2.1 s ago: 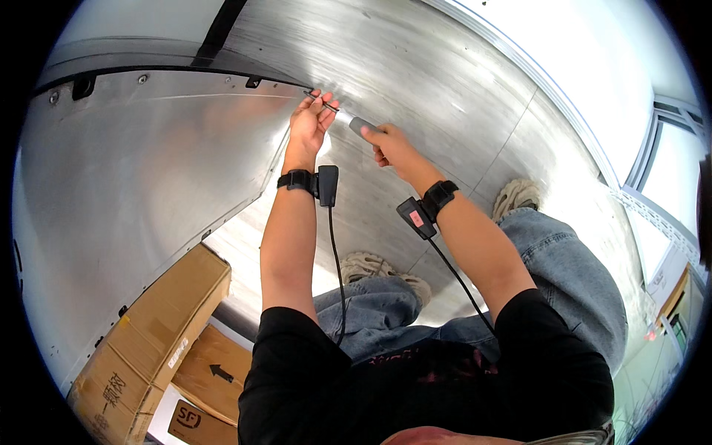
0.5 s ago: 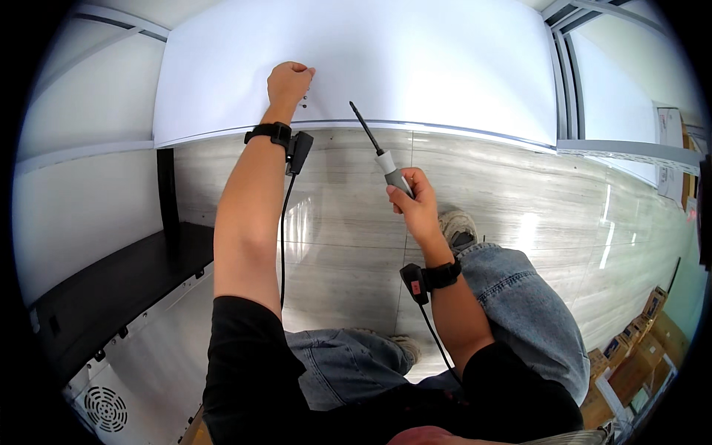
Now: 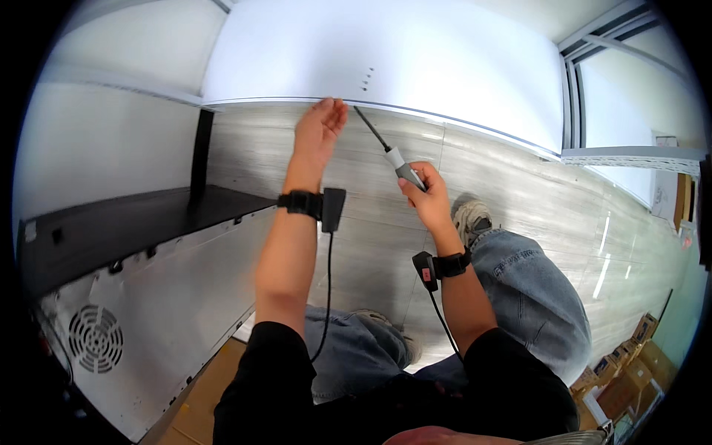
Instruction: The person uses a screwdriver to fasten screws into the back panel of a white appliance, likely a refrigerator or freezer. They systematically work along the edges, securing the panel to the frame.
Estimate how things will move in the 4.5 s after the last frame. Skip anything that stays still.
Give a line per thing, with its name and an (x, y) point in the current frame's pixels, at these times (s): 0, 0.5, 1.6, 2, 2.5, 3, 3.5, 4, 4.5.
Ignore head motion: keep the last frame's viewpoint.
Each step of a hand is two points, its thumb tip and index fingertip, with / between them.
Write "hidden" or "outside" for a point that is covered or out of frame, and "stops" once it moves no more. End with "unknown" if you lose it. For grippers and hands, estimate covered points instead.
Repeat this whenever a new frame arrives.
gray and white screwdriver: (394, 157) (333, 245) (257, 385) (228, 401) (213, 399) (209, 398) (205, 403) (204, 404) (202, 410)
small metal screw: (329, 102) (259, 190) (219, 379) (180, 379) (166, 369) (163, 365) (163, 372) (164, 370) (171, 432)
left hand: (329, 100)/(332, 99) (253, 188)/(262, 184) (214, 379)/(218, 376) (180, 383)/(179, 377) (167, 372)/(166, 368) (167, 368)/(164, 365) (168, 376)/(164, 369) (169, 374)/(165, 367) (172, 380)/(167, 371)
right hand: (401, 181)/(405, 173) (358, 263)/(358, 252) (286, 400)/(271, 391) (268, 426)/(245, 412) (250, 428)/(230, 420) (245, 430)/(225, 427) (238, 436)/(220, 429) (250, 438)/(223, 439) (242, 444)/(222, 443)

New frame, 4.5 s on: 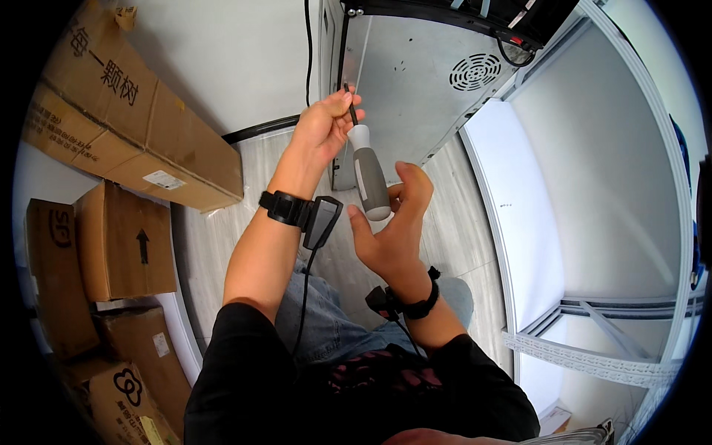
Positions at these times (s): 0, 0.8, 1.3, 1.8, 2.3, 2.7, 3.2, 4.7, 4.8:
gray and white screwdriver: (359, 138) (359, 140) (372, 161) (483, 221) (517, 244) (520, 249) (526, 238) (360, 181) (358, 176)
small metal screw: (511, 205) (511, 205) (511, 205) (511, 205) (511, 205) (512, 200) (515, 195) (340, 121) (340, 116)
left hand: (346, 97)/(353, 91) (353, 98)/(356, 89) (362, 118)/(357, 104) (475, 182)/(477, 176) (513, 206)/(509, 200) (508, 193)/(506, 186) (513, 185)/(514, 187) (335, 120)/(345, 122) (335, 118)/(346, 120)
right hand: (362, 196)/(387, 169) (368, 191)/(373, 169) (399, 204)/(383, 185) (499, 250)/(489, 237) (518, 261)/(514, 256) (521, 265)/(518, 261) (528, 255)/(527, 249) (365, 230)/(380, 201) (360, 223)/(376, 196)

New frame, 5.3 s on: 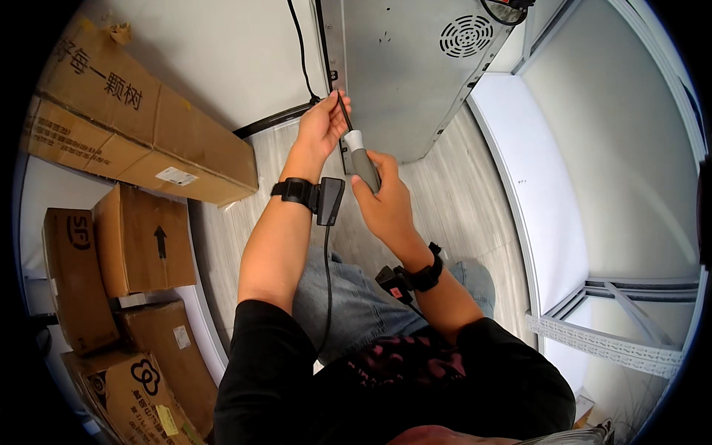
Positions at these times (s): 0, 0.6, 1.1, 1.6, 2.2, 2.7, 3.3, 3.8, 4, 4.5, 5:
gray and white screwdriver: (354, 140) (346, 140) (353, 137) (356, 135) (350, 136) (358, 131) (511, 203) (527, 225) (531, 219) (526, 239) (537, 204)
small metal screw: (525, 180) (525, 180) (525, 180) (525, 180) (525, 180) (525, 180) (525, 180) (525, 180) (525, 180) (527, 168) (528, 152)
left hand: (333, 93)/(342, 93) (336, 106)/(347, 105) (345, 103)/(357, 108) (348, 104)/(359, 109) (341, 106)/(353, 104) (331, 100)/(337, 105) (563, 162)/(574, 152) (623, 172)/(621, 179) (563, 162)/(558, 157) (518, 177)/(515, 173) (528, 149)/(526, 151)
right hand: (358, 178)/(371, 155) (345, 172)/(359, 159) (352, 173)/(370, 164) (359, 167)/(364, 170) (365, 163)/(350, 183) (382, 156)/(357, 179) (514, 223)/(501, 218) (528, 239)/(519, 234) (531, 233)/(527, 227) (524, 251)/(524, 247) (539, 222)/(540, 213)

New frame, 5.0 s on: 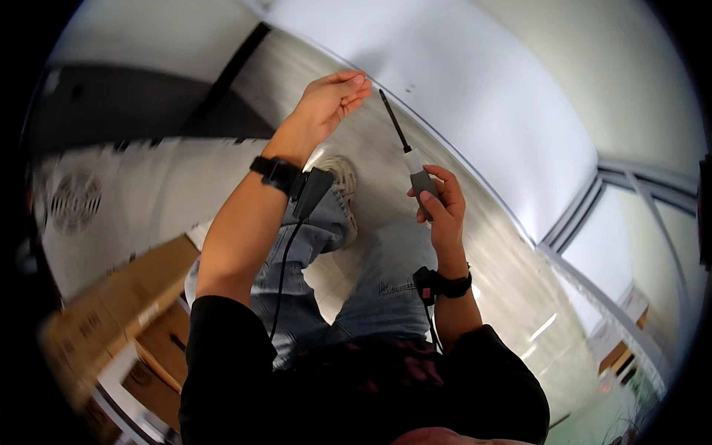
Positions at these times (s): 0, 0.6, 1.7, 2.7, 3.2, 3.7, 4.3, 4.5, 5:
gray and white screwdriver: (413, 160) (253, 252) (201, 258) (197, 258) stops
small metal screw: (366, 78) (191, 212) (177, 219) (162, 243) (161, 245) (160, 244) hidden hidden hidden
left hand: (359, 77)/(363, 79) (179, 215)/(185, 213) (174, 227)/(177, 220) (176, 235)/(180, 226) stops
right hand: (425, 191)/(426, 169) (278, 271)/(269, 249) (207, 289)/(207, 269) (203, 283)/(206, 266) (204, 280)/(209, 282) (204, 277)/(210, 285) (203, 279)/(215, 281) (204, 279)/(213, 283) (211, 270)/(210, 279)

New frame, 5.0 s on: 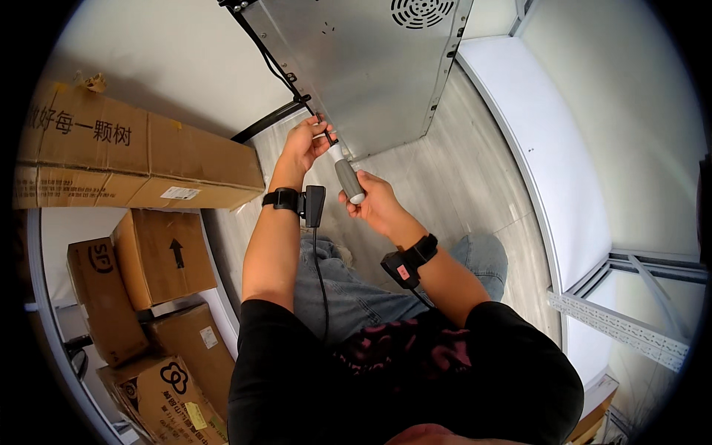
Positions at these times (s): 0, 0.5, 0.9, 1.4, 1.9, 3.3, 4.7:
gray and white screwdriver: (336, 154) (353, 163) (482, 172) (539, 199) (543, 198) (393, 189) (356, 185)
small metal screw: (532, 149) (532, 149) (532, 149) (532, 149) hidden (348, 159) (334, 149)
left hand: (321, 124)/(324, 119) (336, 131)/(337, 125) (474, 133)/(474, 133) (528, 151)/(523, 144) (530, 146)/(526, 146) (344, 153)/(352, 155) (330, 146)/(336, 148)
right hand: (362, 171)/(348, 180) (377, 178)/(366, 185) (488, 191)/(487, 189) (536, 208)/(533, 210) (540, 207)/(537, 209) (411, 200)/(410, 193) (361, 206)/(371, 195)

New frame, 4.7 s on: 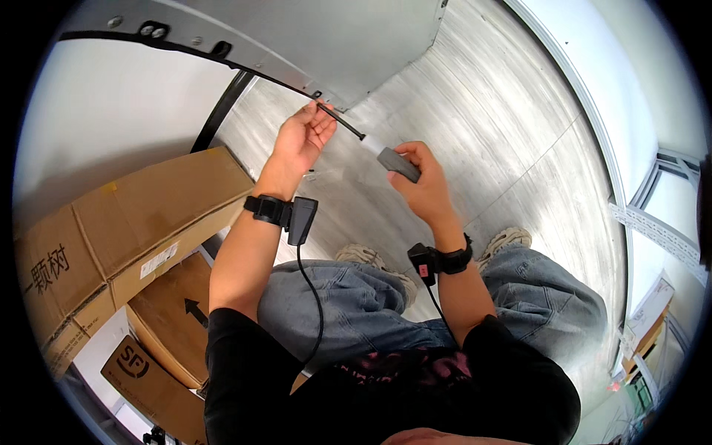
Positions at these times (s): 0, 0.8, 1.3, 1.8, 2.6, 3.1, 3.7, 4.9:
gray and white screwdriver: (373, 145) (356, 144) (351, 140) (347, 139) (347, 136) (349, 137) (344, 138) (433, 93)
small metal screw: (318, 105) (305, 91) (300, 88) (299, 86) (308, 87) (306, 88) (302, 87) hidden
left hand: (311, 103)/(321, 102) (301, 94)/(311, 89) (296, 91)/(306, 86) (298, 93)/(312, 86) (310, 95)/(317, 88) (316, 95)/(321, 88) (318, 94)/(325, 91) (382, 71)/(389, 78)
right hand: (393, 174)/(400, 152) (373, 178)/(382, 157) (371, 177)/(379, 153) (367, 177)/(376, 152) (375, 166)/(375, 158) (375, 165)/(373, 167) (373, 163)/(362, 173) (468, 104)/(473, 108)

